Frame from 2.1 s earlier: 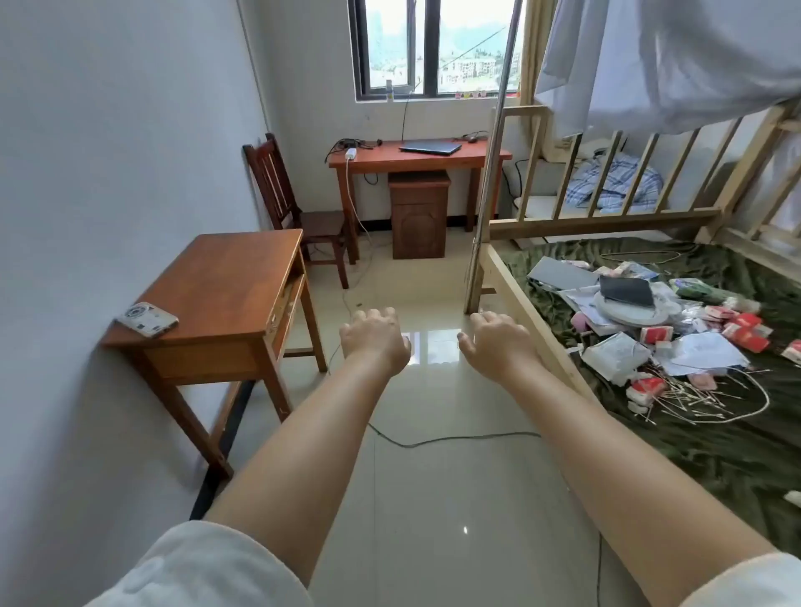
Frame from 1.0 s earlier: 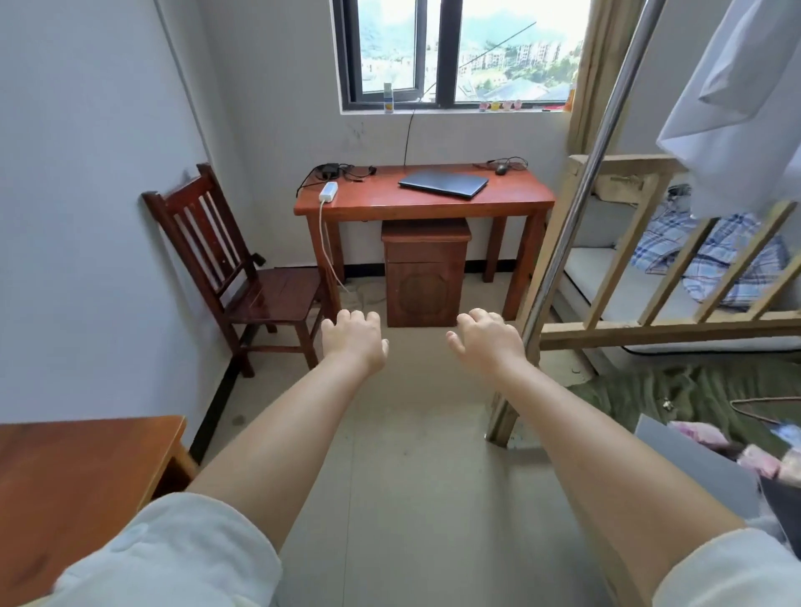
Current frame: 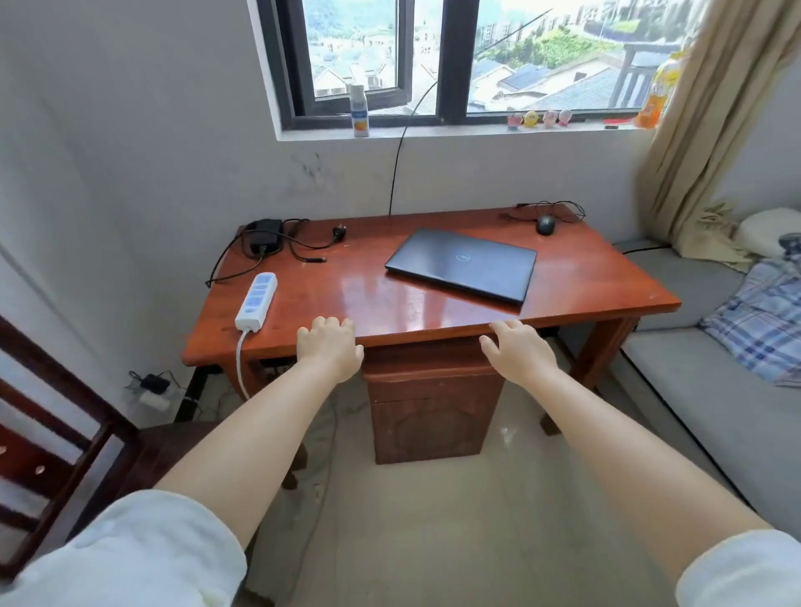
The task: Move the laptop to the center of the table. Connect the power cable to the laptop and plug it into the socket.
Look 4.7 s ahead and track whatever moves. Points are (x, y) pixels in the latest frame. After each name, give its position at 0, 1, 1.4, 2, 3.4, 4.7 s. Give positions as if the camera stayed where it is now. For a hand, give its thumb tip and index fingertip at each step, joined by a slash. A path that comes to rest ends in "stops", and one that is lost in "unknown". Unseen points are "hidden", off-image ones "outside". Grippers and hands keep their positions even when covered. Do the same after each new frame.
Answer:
black Dell laptop: (463, 263) (462, 266) (455, 269) (440, 272) stops
left hand: (358, 342)/(342, 331) (421, 252)/(397, 252) (410, 254)/(383, 263) (392, 269)/(366, 281) (324, 274)/(314, 274) (301, 278)/(300, 286)
right hand: (485, 335)/(492, 328) (500, 264)/(525, 267) (503, 257)/(516, 264) (481, 256)/(491, 258) (377, 260)/(378, 256) (369, 255)/(372, 253)

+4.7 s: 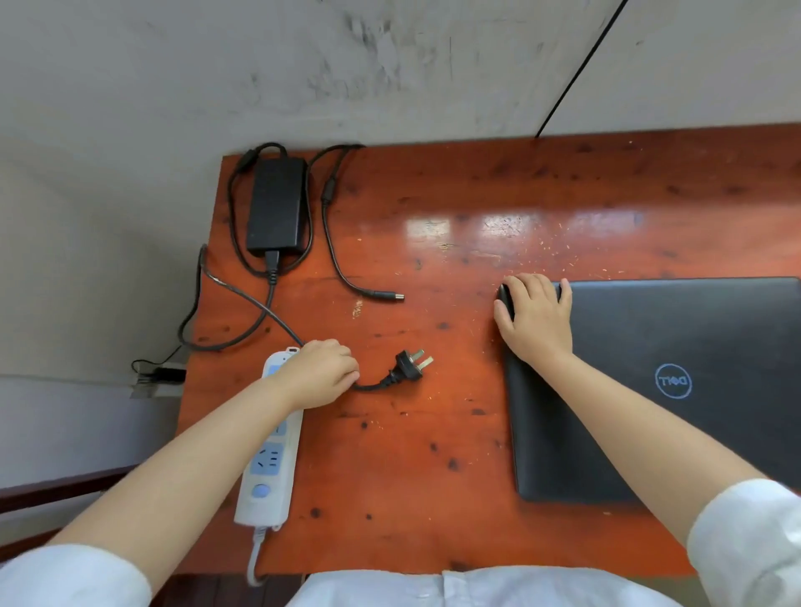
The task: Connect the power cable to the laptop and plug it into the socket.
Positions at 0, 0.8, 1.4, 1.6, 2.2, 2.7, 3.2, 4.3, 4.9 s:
black power cable with adapter: (277, 207) (285, 199) (283, 202) (285, 201) (296, 196) (313, 196) (292, 215) (236, 237) (238, 234)
left hand: (358, 364)/(357, 367) (479, 297)/(465, 306) (463, 304)/(468, 295) (468, 303)/(472, 295) (478, 304)/(469, 303) (464, 321)/(463, 315) (414, 376)/(386, 343) (235, 370)/(242, 363) (249, 360)/(247, 367)
right hand: (503, 301)/(506, 287) (537, 309)/(539, 287) (538, 309)/(539, 287) (539, 310)/(540, 288) (538, 304)/(538, 290) (538, 308)/(537, 291) (543, 306)/(537, 289) (384, 403)/(396, 384) (389, 402)/(398, 374)

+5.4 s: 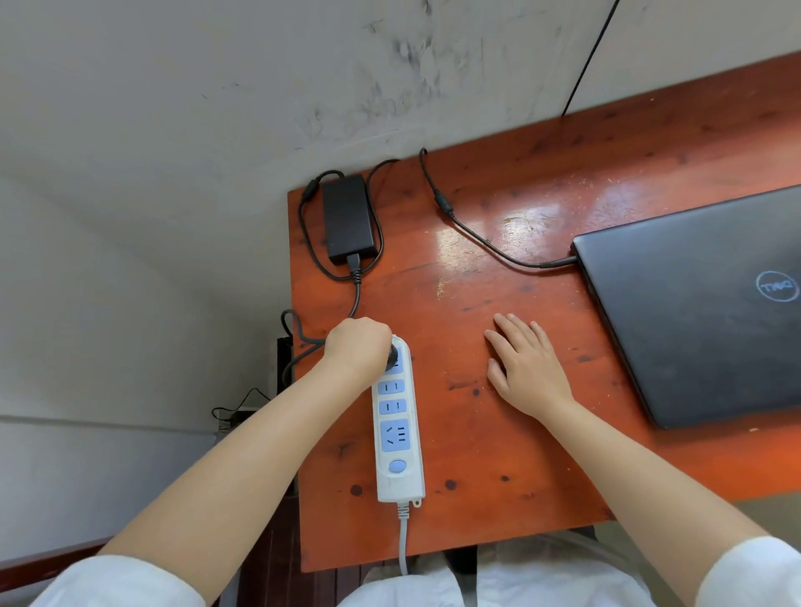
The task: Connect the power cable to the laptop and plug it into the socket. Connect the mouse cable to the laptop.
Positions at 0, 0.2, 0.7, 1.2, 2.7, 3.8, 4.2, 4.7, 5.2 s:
black power cable with adapter: (348, 219) (348, 218) (351, 218) (349, 217) (747, 115) stops
left hand: (371, 344)/(368, 345) (377, 336)/(375, 339) (374, 355)/(381, 352) (386, 362)/(382, 354) outside outside outside outside outside
right hand: (496, 366)/(493, 343) (496, 365)/(493, 342) (496, 369)/(493, 342) (495, 365)/(492, 341) outside outside outside outside outside

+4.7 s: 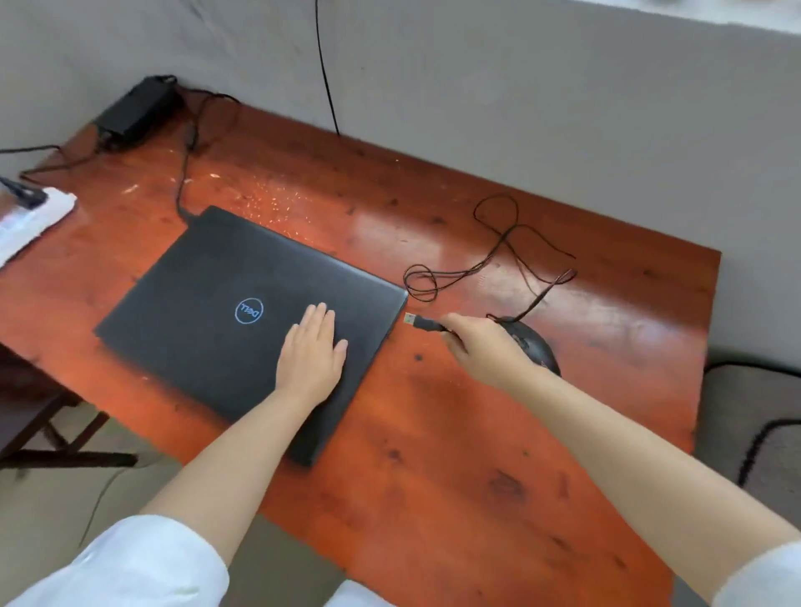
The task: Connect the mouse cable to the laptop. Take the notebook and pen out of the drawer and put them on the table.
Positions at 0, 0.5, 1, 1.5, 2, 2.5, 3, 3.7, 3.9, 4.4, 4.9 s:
black wired mouse: (531, 347) (520, 354) (517, 352) (516, 351) (508, 338) (517, 376) (459, 443) (408, 417) (399, 427) (394, 445) (394, 445)
left hand: (339, 335)/(325, 306) (341, 337)/(328, 307) (342, 338)/(329, 306) (342, 339)/(329, 307) (341, 337)/(330, 306) (351, 342)/(345, 310) (350, 341)/(345, 309) (348, 343)/(347, 308) (346, 348)/(348, 310) (104, 488)/(130, 446) (130, 446)/(131, 421)
right hand: (443, 326)/(444, 327) (425, 334)/(432, 333) (418, 340)/(427, 342) (412, 347)/(422, 347) (488, 360)/(494, 363) (499, 399)/(525, 362) (433, 455)/(462, 424) (377, 419)/(407, 400) (367, 446)/(405, 426) (179, 576)/(214, 553) (241, 536)/(273, 526)

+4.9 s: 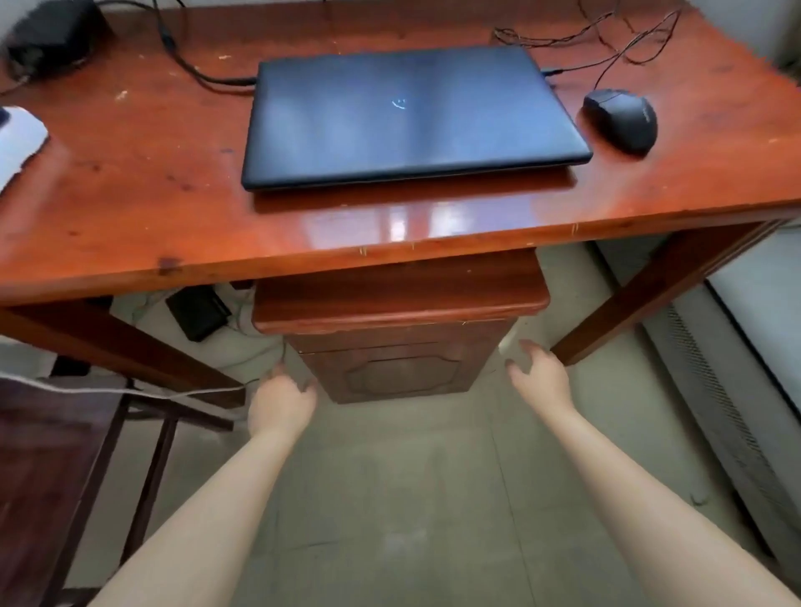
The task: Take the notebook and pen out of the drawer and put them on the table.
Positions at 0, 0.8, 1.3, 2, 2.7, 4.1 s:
wooden cabinet drawer: (400, 338) (405, 333) (407, 365) (405, 395) (404, 420) (402, 438)
gray ring-bound notebook: hidden hidden hidden (382, 433) (382, 433) (383, 412)
left hand: (307, 381)/(278, 368) (327, 325)/(278, 320) (307, 360)/(275, 357) (359, 384)/(344, 370) (366, 412)/(357, 404) (344, 388)/(336, 381)
right hand: (508, 361)/(522, 342) (464, 314)/(527, 303) (477, 348)/(539, 340) (420, 383)/(439, 365) (433, 415)/(453, 411) (443, 364)/(457, 357)

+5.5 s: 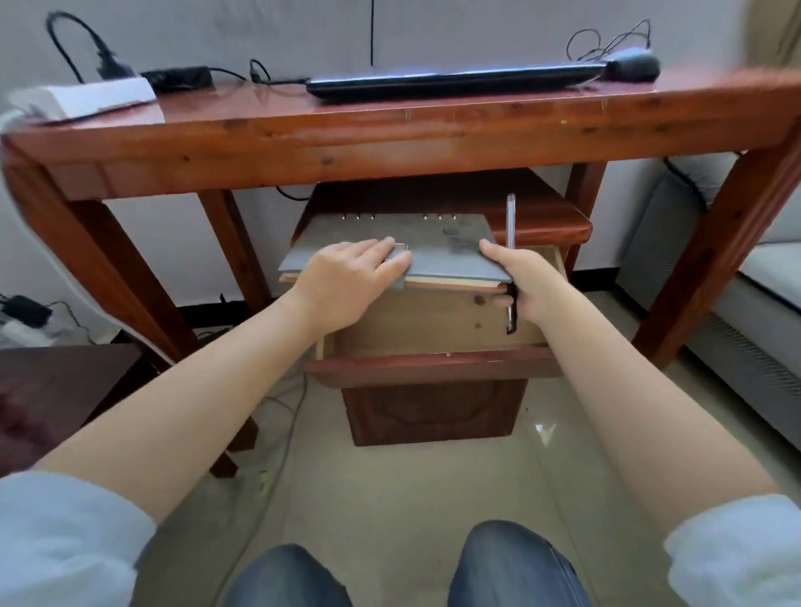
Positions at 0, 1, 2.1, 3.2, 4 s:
wooden cabinet drawer: (438, 365) (455, 310) (437, 280) hidden hidden
gray ring-bound notebook: (400, 248) (415, 212) (407, 210) outside outside
gray and black pen: (511, 260) (455, 330) (509, 268) outside (279, 69)
left hand: (355, 289)/(379, 272) (417, 246)/(410, 212) (394, 242)/(393, 212) outside/(28, 45) (168, 77)/(143, 103)
right hand: (474, 243)/(477, 261) (447, 335)/(469, 292) (485, 249)/(466, 260) outside (279, 74)/(280, 91)

